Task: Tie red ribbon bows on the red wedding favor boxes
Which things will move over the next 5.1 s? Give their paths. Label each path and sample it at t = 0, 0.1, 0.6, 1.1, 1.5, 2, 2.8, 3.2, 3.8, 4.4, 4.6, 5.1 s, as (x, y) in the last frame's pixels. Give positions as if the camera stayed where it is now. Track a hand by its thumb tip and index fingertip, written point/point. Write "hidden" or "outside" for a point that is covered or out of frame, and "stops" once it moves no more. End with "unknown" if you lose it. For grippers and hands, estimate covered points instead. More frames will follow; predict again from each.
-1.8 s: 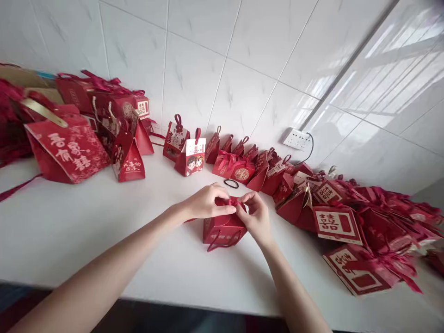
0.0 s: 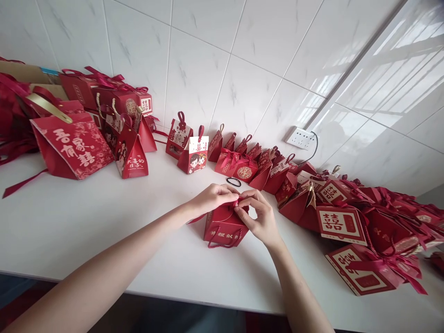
left hand: (241, 197)/(240, 207) (241, 197)/(239, 208) (241, 196)/(238, 208) (241, 196)/(229, 207) (231, 197)/(223, 205) (224, 201)/(215, 208) (220, 199)/(213, 206) (220, 200)/(213, 207) (217, 199)/(207, 205) (216, 200)/(200, 205) (222, 200)/(203, 206) (218, 202)/(204, 206)
right hand: (236, 207)/(235, 211) (234, 209)/(235, 209) (239, 208)/(238, 212) (244, 210)/(245, 212) (246, 213)/(245, 214) (237, 207)/(239, 212) (249, 197)/(250, 216) (239, 202)/(249, 218) (243, 203)/(251, 216) (242, 209)/(247, 223) (243, 202)/(246, 223) (241, 204)/(249, 223)

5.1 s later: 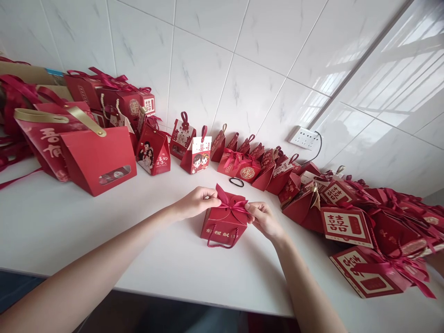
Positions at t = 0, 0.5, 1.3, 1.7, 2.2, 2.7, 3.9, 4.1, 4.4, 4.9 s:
red hexagonal favor box with ribbon bow: (225, 219) (226, 219) (223, 219) (225, 218) (231, 197) (235, 195) (230, 197) (231, 196) (232, 198) (233, 194)
left hand: (222, 202)/(208, 206) (222, 202)/(206, 204) (212, 178)/(211, 177) (218, 212)/(226, 191) (219, 197)/(218, 187) (225, 207)/(213, 212) (220, 190)/(213, 196) (218, 190)/(213, 197) (217, 191)/(213, 198) (221, 196)/(217, 200)
right hand: (245, 204)/(253, 222) (248, 203)/(252, 221) (261, 188)/(252, 197) (243, 234)/(233, 189) (229, 215)/(252, 178) (231, 211)/(255, 179) (244, 200)/(246, 210) (247, 196)/(249, 208) (251, 194)/(250, 205) (230, 214)/(251, 179)

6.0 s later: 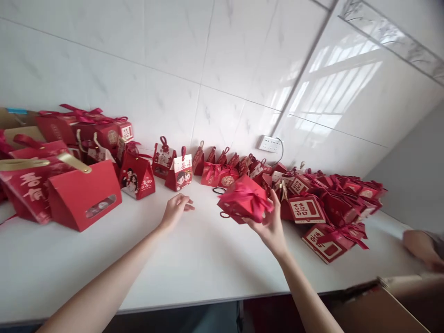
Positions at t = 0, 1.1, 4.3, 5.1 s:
red gift bag with window and gold handle: (87, 195) hidden (133, 212) (214, 215)
left hand: (191, 196)/(188, 204) (299, 273)/(296, 269) (118, 203)/(120, 201) (211, 202)/(210, 200)

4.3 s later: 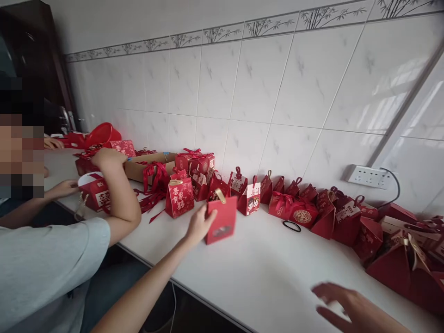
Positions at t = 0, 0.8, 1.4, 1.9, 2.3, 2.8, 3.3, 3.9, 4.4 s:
red gift bag with window and gold handle: (221, 220) (294, 246) (294, 235) (296, 245) (294, 252) (292, 254) (292, 255) (293, 258) (294, 258)
left hand: (216, 210)/(215, 210) (289, 230)/(286, 228) (298, 249)/(304, 227) (288, 226)/(294, 226) (302, 235)/(297, 220) (297, 226)/(296, 232) (297, 227)/(297, 231) (297, 229)/(300, 233) (298, 235)/(300, 236)
right hand: (311, 291)/(303, 281) (306, 221)/(303, 221) (306, 240)/(299, 218) (320, 234)/(302, 232) (306, 235)/(303, 234) (302, 240)/(309, 232) (303, 238)/(300, 236) (301, 243)/(299, 238) (304, 236)/(301, 238)

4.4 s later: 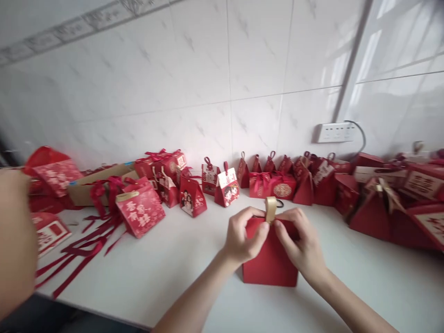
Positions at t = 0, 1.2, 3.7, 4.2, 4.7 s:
red gift bag with window and gold handle: (271, 253) (270, 256) (300, 215) (290, 220) (274, 217)
right hand: (278, 221)/(275, 225) (277, 231)/(278, 227) (331, 225)/(314, 209) (314, 205)/(304, 205) unknown

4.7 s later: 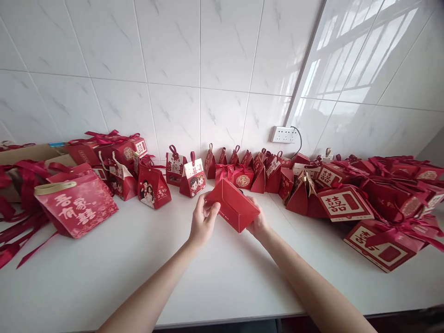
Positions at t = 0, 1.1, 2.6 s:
red gift bag with window and gold handle: (232, 203) hidden outside
left hand: (218, 200)/(215, 193) (250, 241)/(255, 237) (331, 294)/(361, 279)

